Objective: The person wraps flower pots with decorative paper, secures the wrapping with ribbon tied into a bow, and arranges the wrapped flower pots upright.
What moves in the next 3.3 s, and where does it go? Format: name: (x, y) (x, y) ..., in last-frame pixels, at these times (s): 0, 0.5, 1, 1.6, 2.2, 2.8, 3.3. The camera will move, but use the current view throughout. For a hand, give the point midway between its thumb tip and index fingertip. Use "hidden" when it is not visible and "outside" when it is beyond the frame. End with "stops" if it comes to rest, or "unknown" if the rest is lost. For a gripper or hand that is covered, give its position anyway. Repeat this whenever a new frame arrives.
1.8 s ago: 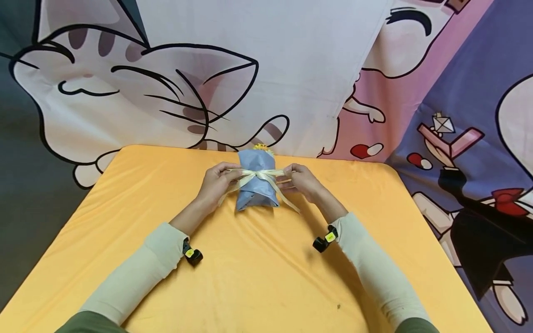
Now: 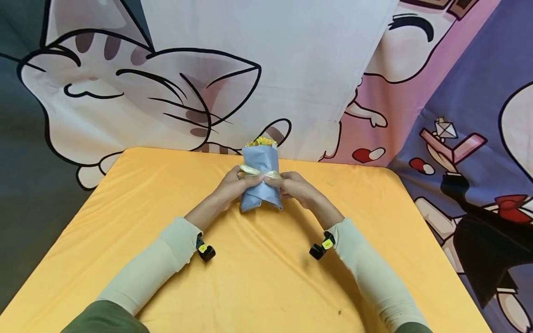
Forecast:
yellow flower pot wrapped in blue paper: (261, 175) (262, 165) (255, 185) (258, 175) stops
cream ribbon bow: (261, 175) hidden hidden (258, 195) (256, 201) stops
right hand: (266, 180) (269, 173) (268, 191) (265, 190) (276, 217) (273, 229) (269, 186)

